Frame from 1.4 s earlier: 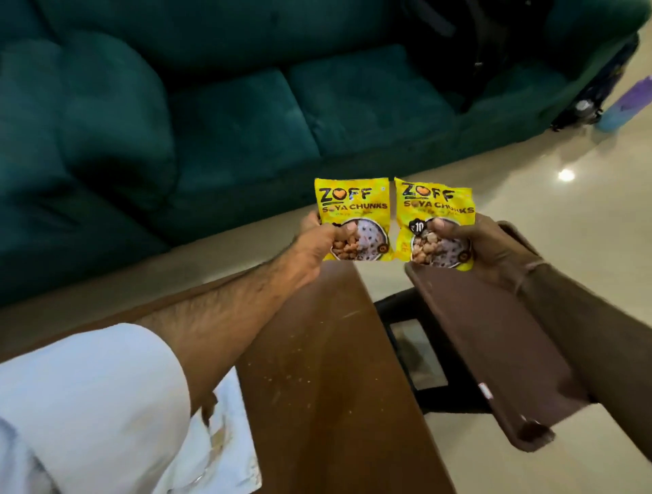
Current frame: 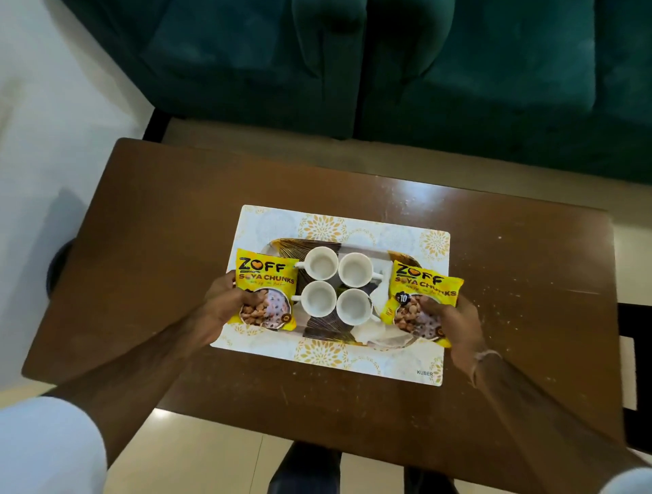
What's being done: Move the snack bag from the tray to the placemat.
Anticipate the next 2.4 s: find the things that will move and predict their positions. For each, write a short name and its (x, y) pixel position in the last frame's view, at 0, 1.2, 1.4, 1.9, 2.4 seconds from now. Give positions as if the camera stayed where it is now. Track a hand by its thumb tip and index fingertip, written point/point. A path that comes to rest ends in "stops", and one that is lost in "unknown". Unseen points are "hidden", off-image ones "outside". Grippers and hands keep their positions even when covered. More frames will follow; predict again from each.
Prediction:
yellow soya chunks snack bag: (421, 303) (411, 275) (407, 272) (421, 299) (414, 303)
white cup: (354, 307) (368, 300) (355, 304) stops
left hand: (262, 305)/(259, 285) (263, 300)/(252, 277) (264, 300)/(253, 277) (266, 296)/(254, 276) (272, 295)/(248, 261)
right hand: (420, 302)/(424, 292) (416, 274)/(398, 261) (411, 271)/(395, 259) (423, 301)/(424, 289) (410, 299)/(444, 289)

